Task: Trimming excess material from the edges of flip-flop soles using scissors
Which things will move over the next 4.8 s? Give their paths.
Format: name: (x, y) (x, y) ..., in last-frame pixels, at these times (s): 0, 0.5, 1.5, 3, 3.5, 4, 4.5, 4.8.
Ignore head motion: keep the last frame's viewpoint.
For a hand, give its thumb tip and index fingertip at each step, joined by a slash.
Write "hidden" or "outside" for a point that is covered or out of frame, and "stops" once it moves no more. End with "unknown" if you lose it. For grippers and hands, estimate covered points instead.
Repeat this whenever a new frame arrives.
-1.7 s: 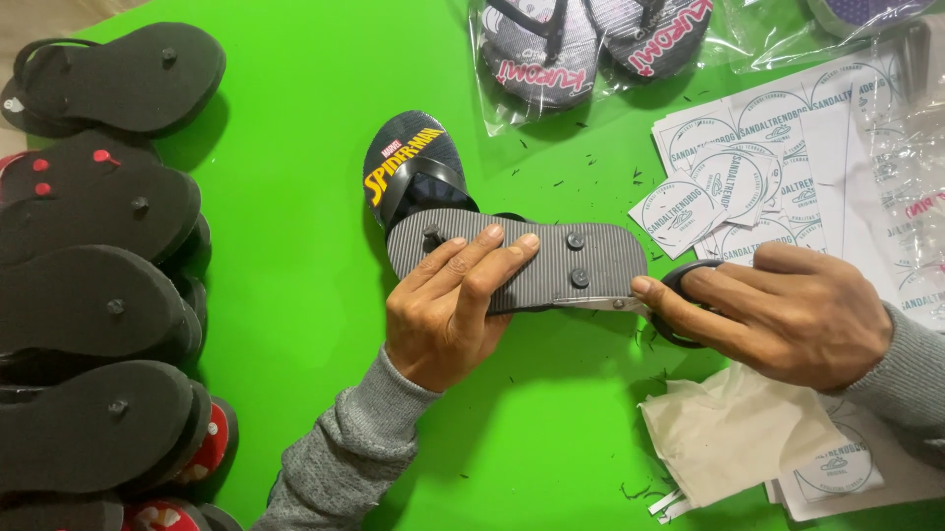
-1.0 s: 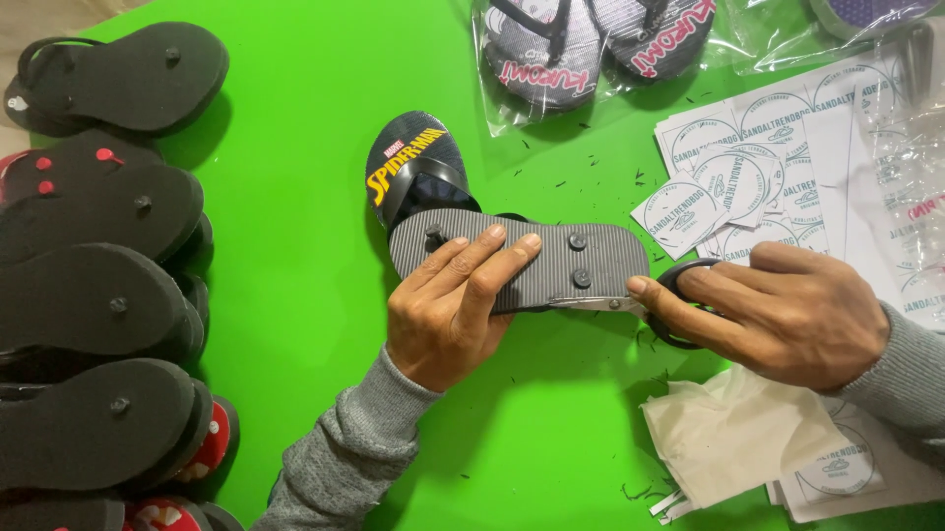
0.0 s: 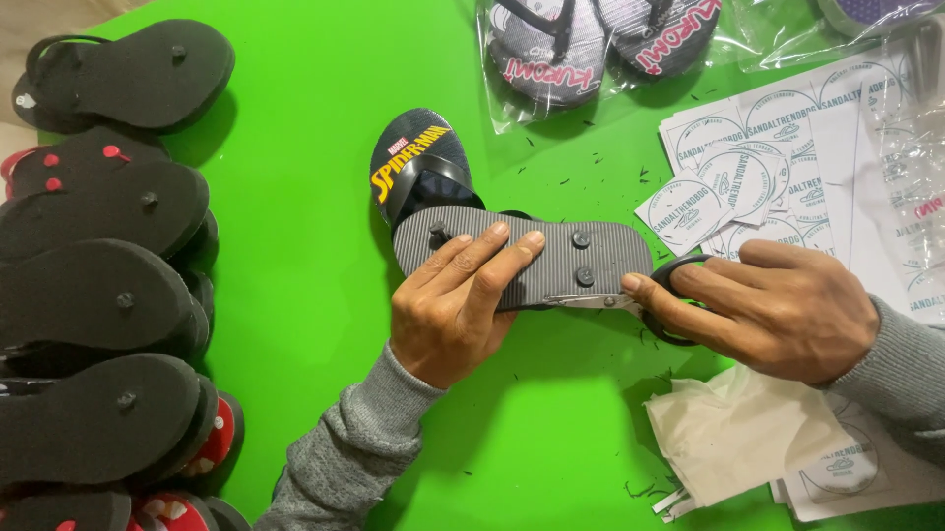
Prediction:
black-handled scissors: (622, 301) (621, 298) (605, 300) (601, 305) stops
left hand: (504, 269)/(527, 242) (506, 267)/(530, 240) (507, 266)/(530, 240) (482, 292)/(512, 252) (532, 307)/(530, 267) (526, 302)/(530, 267) stops
right hand: (671, 298)/(632, 280) (655, 321)/(629, 275) (648, 298)/(613, 274) (650, 334)/(608, 275) (652, 315)/(615, 275) (691, 273)/(623, 282) (678, 285)/(623, 280) (652, 313)/(616, 278)

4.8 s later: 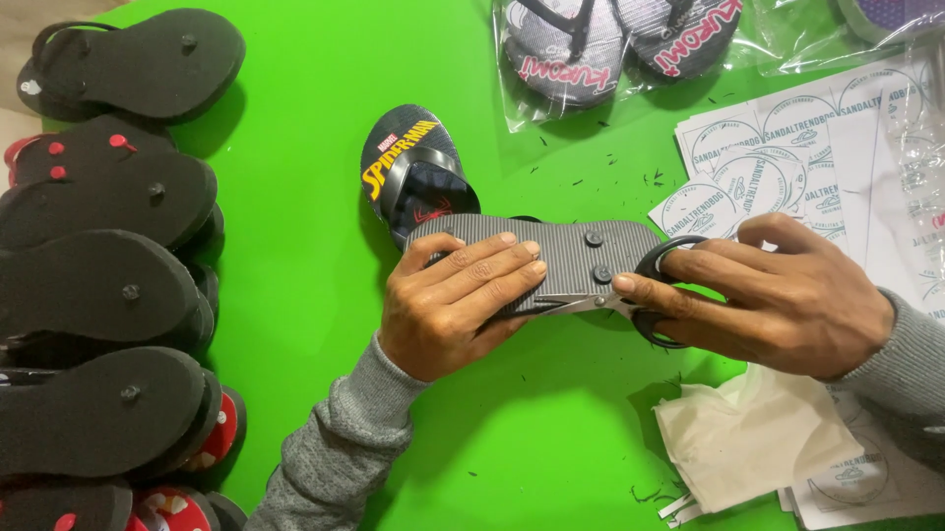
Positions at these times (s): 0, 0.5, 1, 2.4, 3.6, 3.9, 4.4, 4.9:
black-handled scissors: (610, 301) (600, 304) (599, 304) (576, 305) (599, 296) (600, 299) (606, 303) (618, 299)
left hand: (537, 304)/(543, 269) (541, 306)/(543, 272) (537, 307)/(541, 269) (538, 306)/(517, 252) (506, 280)/(503, 249) (507, 282)/(501, 249) (502, 283)/(510, 250) (496, 297)/(482, 248)
right hand: (665, 317)/(631, 281) (678, 273)/(625, 289) (657, 313)/(622, 286) (656, 273)/(592, 286) (659, 307)/(622, 275) (683, 288)/(626, 288) (665, 317)/(625, 281) (664, 322)/(636, 276)

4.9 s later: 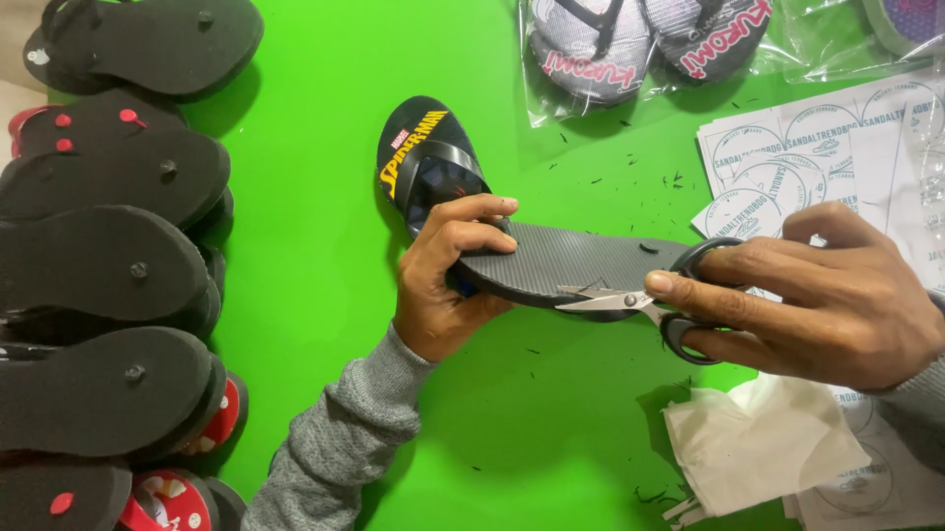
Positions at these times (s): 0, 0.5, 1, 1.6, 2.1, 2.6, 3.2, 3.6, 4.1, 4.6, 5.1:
black flip-flop with ribbed sole: (582, 267) (573, 263) (578, 261) (581, 260) (581, 255) (587, 255) (580, 248) (579, 246) (583, 244) stops
left hand: (521, 292)/(507, 243) (525, 306)/(466, 215) (526, 305)/(479, 204) (530, 310)/(484, 207) (532, 309)/(484, 215) (543, 316)/(486, 219) (538, 309)/(474, 220) (534, 306)/(474, 217) (540, 308)/(476, 217) (539, 305)/(476, 217) (549, 312)/(481, 221)
right hand: (685, 326)/(662, 278) (664, 316)/(651, 275) (663, 318)/(648, 277) (683, 331)/(655, 278) (678, 324)/(651, 277) (701, 320)/(659, 273) (689, 323)/(656, 282) (687, 326)/(653, 277) (706, 296)/(658, 281) (678, 323)/(655, 273) (705, 299)/(657, 288)

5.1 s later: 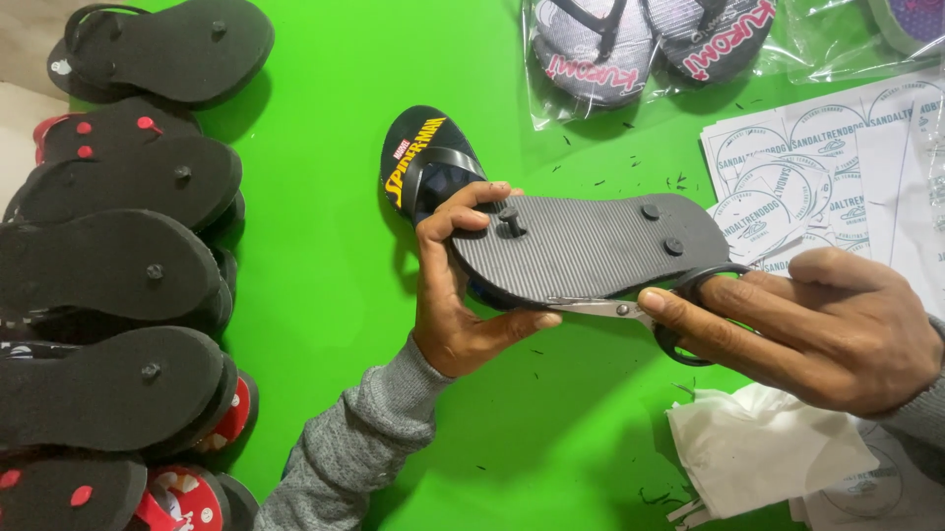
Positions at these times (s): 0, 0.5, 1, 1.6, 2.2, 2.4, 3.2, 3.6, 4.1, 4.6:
black flip-flop with ribbed sole: (588, 248) (586, 247) (591, 248) (584, 245) (579, 239) (580, 240) (575, 235) (576, 233) stops
left hand: (548, 316)/(481, 226) (544, 310)/(481, 223) (555, 317)/(487, 229) (562, 317)/(487, 239) (563, 311)/(485, 240) (565, 311)/(487, 239) (567, 307)/(485, 244) (566, 307)/(486, 243) (577, 305)/(492, 243) (577, 310)/(499, 244)
right hand: (706, 303)/(656, 292) (676, 325)/(648, 283) (718, 284)/(655, 298) (669, 336)/(646, 293) (670, 326)/(646, 285) (687, 320)/(649, 292) (678, 334)/(653, 298) (675, 328)/(651, 286) (673, 322)/(646, 292) (666, 330)/(640, 292)

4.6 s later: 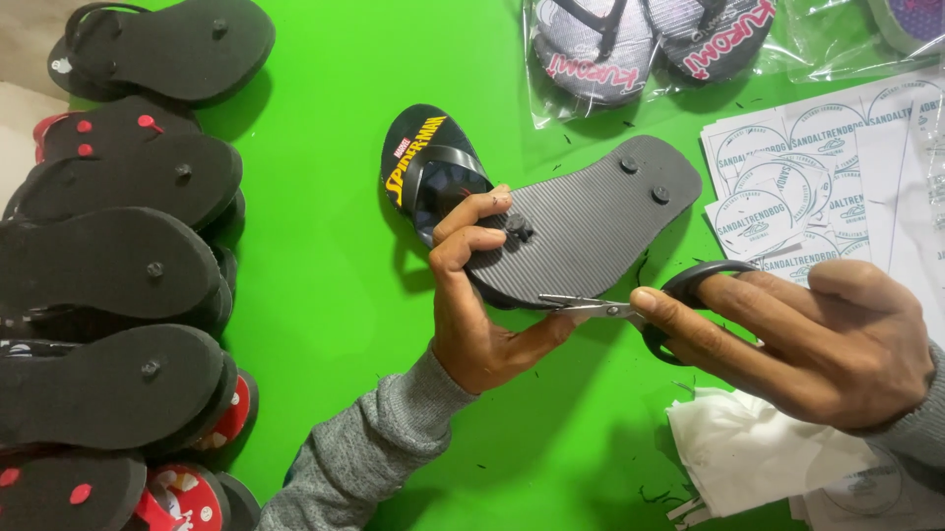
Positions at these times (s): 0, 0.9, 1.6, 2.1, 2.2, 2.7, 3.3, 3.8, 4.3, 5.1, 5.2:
black flip-flop with ribbed sole: (580, 226) (578, 223) (579, 224) (578, 223) (578, 223) (578, 220) (569, 219) (564, 223) (572, 232) (566, 239) (561, 233)
black-handled scissors: (623, 310) (621, 313) (614, 314) (613, 316) (612, 317) (613, 316) (627, 301) (657, 243) (642, 297) (672, 245) (683, 234)
left hand: (577, 308)/(499, 242) (578, 310)/(502, 242) (578, 312)/(507, 247) (581, 313)/(512, 248) (579, 315)/(514, 253) (582, 312)/(513, 249) (584, 300)/(505, 250) (547, 284)/(466, 236) (558, 300)/(477, 243) (531, 293)/(466, 233) (510, 282)/(453, 227)
right hand: (665, 328)/(639, 289) (669, 323)/(640, 292) (654, 325)/(632, 293) (655, 336)/(630, 297) (658, 330)/(627, 301) (667, 324)/(633, 298) (682, 316)/(652, 280) (681, 269)/(681, 225) (675, 320)/(659, 271) (703, 277)/(695, 225) (712, 273)/(707, 211)

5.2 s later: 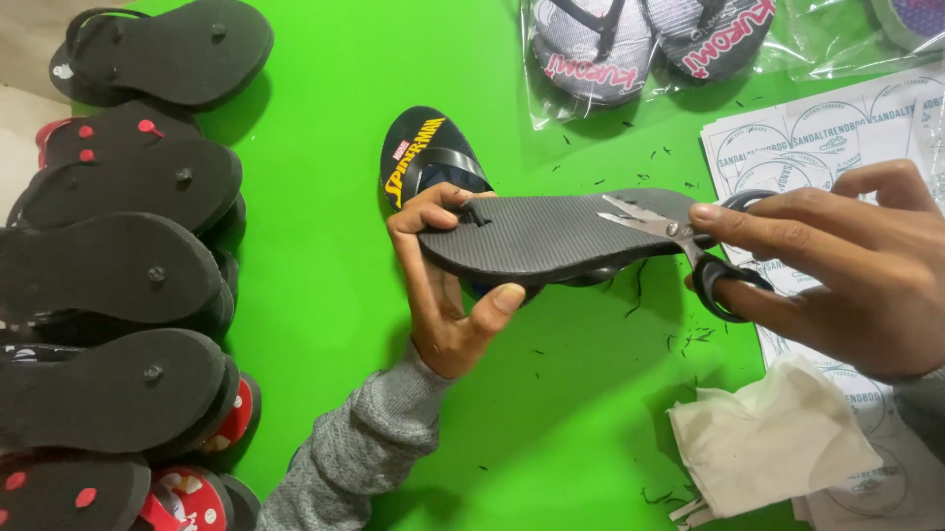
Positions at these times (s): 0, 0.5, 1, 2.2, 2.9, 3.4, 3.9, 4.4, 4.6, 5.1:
black flip-flop with ribbed sole: (558, 235) (546, 244) (543, 237) (598, 225) (601, 220) (602, 216) stops
black-handled scissors: (682, 233) (708, 212) (702, 202) (684, 287) (680, 295) (679, 293) (680, 289) (679, 288) (679, 287) (687, 294)
left hand: (507, 285)/(450, 229) (453, 291)/(413, 217) (467, 291)/(411, 216) (668, 282)/(584, 189) (656, 279)/(565, 194) (651, 273)/(555, 185) (653, 273)/(563, 187) (649, 270)/(566, 186) (655, 273)/(566, 186) (652, 271)/(571, 194)
right hand: (712, 272)/(706, 210) (740, 287)/(730, 196) (730, 263)/(724, 186) (689, 316)/(710, 261) (707, 324)/(706, 275) (717, 311)/(712, 273) (693, 309)/(708, 266) (705, 303)/(707, 267) (693, 310)/(703, 264) (735, 313)/(718, 269)

